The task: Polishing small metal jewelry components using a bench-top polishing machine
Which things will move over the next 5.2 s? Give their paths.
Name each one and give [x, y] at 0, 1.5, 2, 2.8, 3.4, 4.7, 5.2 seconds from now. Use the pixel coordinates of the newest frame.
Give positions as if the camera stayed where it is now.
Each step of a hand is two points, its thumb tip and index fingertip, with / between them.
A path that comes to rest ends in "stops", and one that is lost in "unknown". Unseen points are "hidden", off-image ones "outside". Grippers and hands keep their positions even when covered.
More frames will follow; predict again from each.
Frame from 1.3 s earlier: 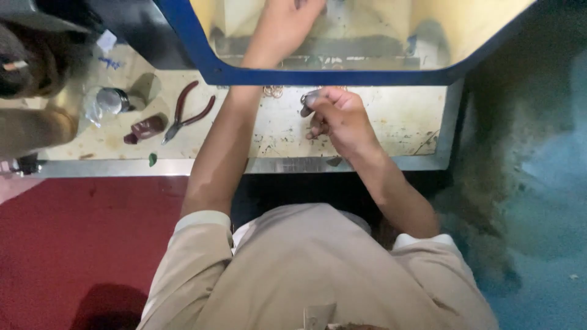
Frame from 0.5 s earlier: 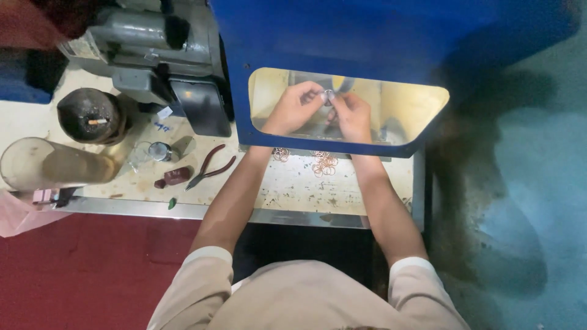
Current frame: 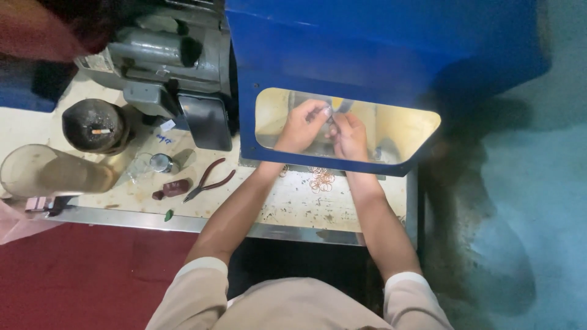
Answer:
left hand: [329, 111]/[330, 106] [301, 91]/[302, 91] [323, 110]/[321, 103] [334, 110]/[333, 105] [329, 107]/[328, 102] [331, 111]/[332, 109] [332, 114]/[332, 109]
right hand: [334, 113]/[335, 118] [332, 113]/[355, 96] [316, 119]/[324, 119] [332, 115]/[339, 119] [327, 112]/[331, 113] [335, 113]/[337, 116] [333, 114]/[334, 114]

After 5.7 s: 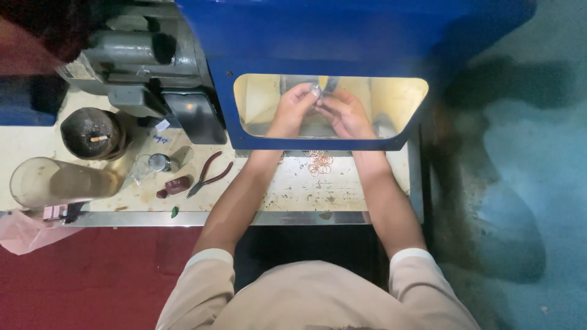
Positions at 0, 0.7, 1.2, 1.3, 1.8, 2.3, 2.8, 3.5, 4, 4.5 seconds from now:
left hand: [318, 90]/[320, 88] [327, 98]/[328, 93] [322, 92]/[323, 91] [323, 91]/[324, 90] [322, 91]/[323, 91] [321, 95]/[322, 91] [326, 93]/[327, 91] [320, 97]/[323, 91] [321, 91]/[323, 89] [322, 90]/[325, 88]

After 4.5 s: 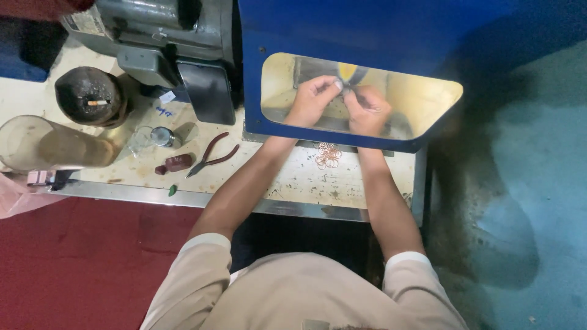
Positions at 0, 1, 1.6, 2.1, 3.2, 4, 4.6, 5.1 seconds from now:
small metal ring: [342, 86] [343, 91] [328, 79] [317, 73] [338, 88] stops
left hand: [344, 82]/[346, 80] [341, 92]/[342, 87] [326, 80]/[326, 80] [319, 72]/[313, 77] [339, 88]/[337, 77] [340, 83]/[340, 79] stops
right hand: [346, 87]/[345, 92] [342, 94]/[347, 93] [330, 104]/[332, 98] [335, 96]/[352, 81] [339, 93]/[344, 90] [345, 84]/[344, 96] [344, 90]/[345, 93] [343, 88]/[341, 91]

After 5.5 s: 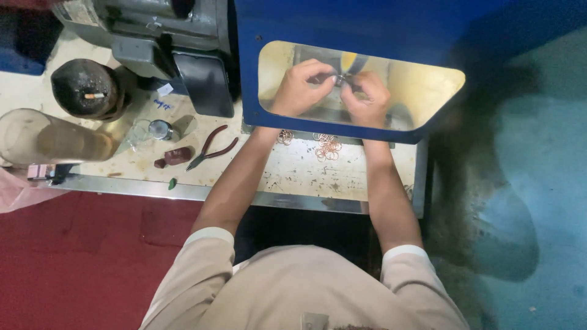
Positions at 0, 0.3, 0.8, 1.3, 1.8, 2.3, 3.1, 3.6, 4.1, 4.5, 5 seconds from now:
right hand: [344, 80]/[344, 79] [341, 83]/[340, 82] [341, 79]/[340, 77] [333, 84]/[336, 81] [340, 79]/[338, 77] [337, 75]/[337, 78] [343, 75]/[341, 78] [338, 80]/[338, 77] [338, 74]/[338, 77] [342, 80]/[341, 82] [337, 74]/[337, 72]

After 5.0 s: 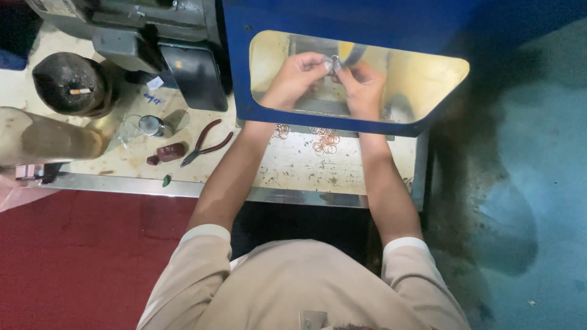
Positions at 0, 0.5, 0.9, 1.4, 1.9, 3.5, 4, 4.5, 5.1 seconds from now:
small metal ring: [334, 62] [291, 56] hidden hidden hidden hidden hidden hidden hidden
small metal ring: hidden hidden hidden hidden [335, 72] [315, 175] [316, 215] [323, 195] [329, 183]
left hand: [332, 65]/[335, 65] [302, 56]/[305, 50] [330, 117]/[326, 109] [322, 135]/[314, 125] [332, 65]/[333, 67] [307, 47]/[314, 49] unknown
right hand: [336, 63]/[335, 62] [308, 120]/[306, 107] [331, 75]/[354, 54] [334, 85]/[343, 69] [329, 81]/[329, 74] [312, 178]/[312, 175] [310, 225]/[316, 220] [314, 195]/[323, 191] [337, 200]/[339, 184]

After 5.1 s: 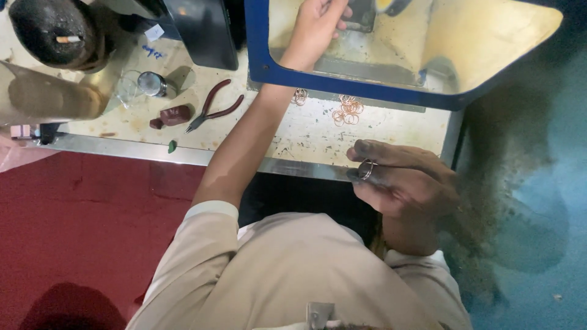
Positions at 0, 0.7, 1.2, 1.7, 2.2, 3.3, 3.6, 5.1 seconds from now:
small metal ring: [365, 170] [315, 144] [371, 20] [381, 22] [376, 13] [376, 17] [372, 12] [377, 18]
left hand: outside outside [369, 24]/[375, 22] [380, 20]/[386, 17] [375, 13]/[381, 7] [376, 14]/[380, 17] [371, 13]/[376, 17] [378, 12]/[383, 17]
right hand: [375, 191]/[376, 170] [317, 149]/[315, 141] [372, 24]/[378, 26] [381, 25]/[378, 26] [379, 16]/[379, 24] [378, 22]/[374, 24] [373, 22]/[369, 20] [378, 17]/[378, 15]

